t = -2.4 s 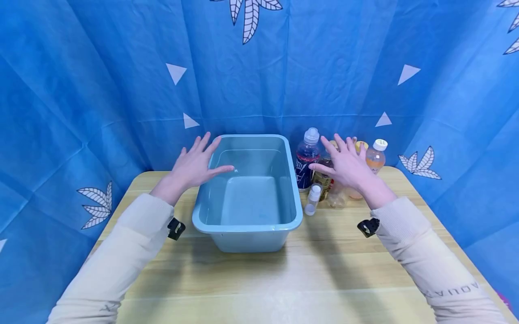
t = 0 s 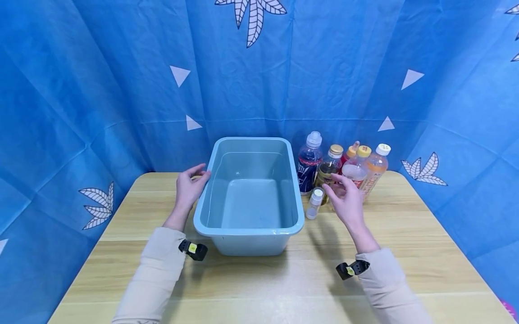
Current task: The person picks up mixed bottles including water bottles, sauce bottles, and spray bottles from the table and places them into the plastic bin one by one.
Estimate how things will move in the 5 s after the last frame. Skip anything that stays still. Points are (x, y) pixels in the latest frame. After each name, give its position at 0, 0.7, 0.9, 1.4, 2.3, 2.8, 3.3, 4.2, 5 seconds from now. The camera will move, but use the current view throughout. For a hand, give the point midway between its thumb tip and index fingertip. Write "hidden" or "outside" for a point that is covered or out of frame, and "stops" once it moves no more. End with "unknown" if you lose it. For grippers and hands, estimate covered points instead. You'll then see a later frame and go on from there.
small clear bottle with white cap: (315, 204) (315, 204) (315, 204) (315, 204) (314, 204) (313, 204) (314, 205) (315, 198) (315, 186)
right hand: (325, 180) (323, 186) (322, 187) (318, 190) (316, 192) (315, 193) (315, 194) (318, 186) (320, 172)

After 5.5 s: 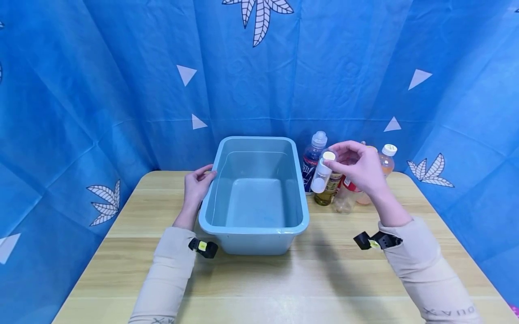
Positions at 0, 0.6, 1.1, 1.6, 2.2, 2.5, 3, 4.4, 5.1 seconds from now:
small clear bottle with white cap: (323, 172) (313, 158) (298, 151) (284, 147) (269, 144) (263, 145) (254, 149) (244, 165) (242, 171)
right hand: (326, 156) (314, 139) (297, 131) (281, 127) (266, 125) (260, 126) (252, 132) (240, 152) (239, 157)

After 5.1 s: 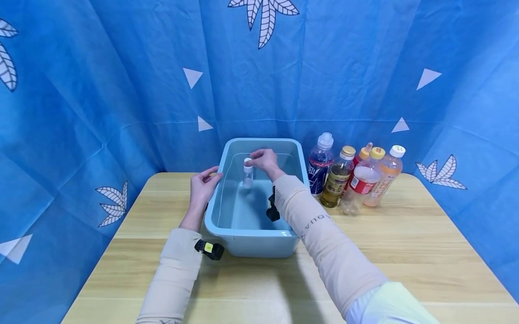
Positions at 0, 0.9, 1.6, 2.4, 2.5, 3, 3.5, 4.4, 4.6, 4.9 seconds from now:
right hand: (245, 159) (242, 166) (242, 167) (242, 167) (242, 167) (243, 162) (243, 155) (244, 137) (245, 134) (248, 131)

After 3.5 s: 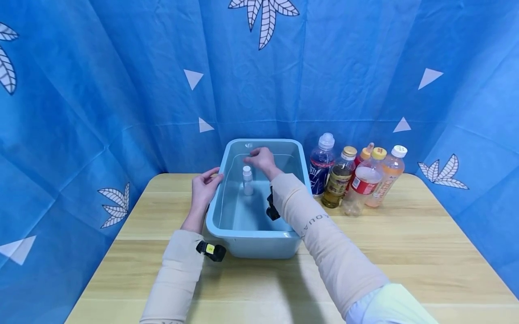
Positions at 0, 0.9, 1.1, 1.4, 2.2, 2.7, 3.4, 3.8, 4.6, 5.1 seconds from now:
right hand: (244, 156) (245, 138) (246, 135) (249, 132) (271, 134) (288, 142) (307, 154) (320, 159) (351, 161) (369, 161)

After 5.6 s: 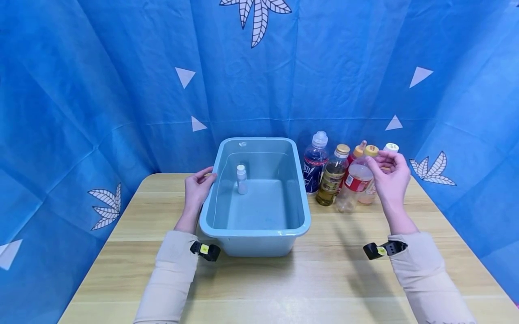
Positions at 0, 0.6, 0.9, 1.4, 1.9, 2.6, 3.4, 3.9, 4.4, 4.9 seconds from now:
empty cola bottle with red label and yellow cap: (357, 179) (357, 179) (357, 179) (357, 179) (356, 179) (356, 181) (351, 186) (346, 182) (338, 172) (336, 159)
right hand: (372, 155) (373, 150) (370, 150) (368, 150) (369, 151) (371, 152) (367, 155) (360, 150) (355, 135) (354, 117)

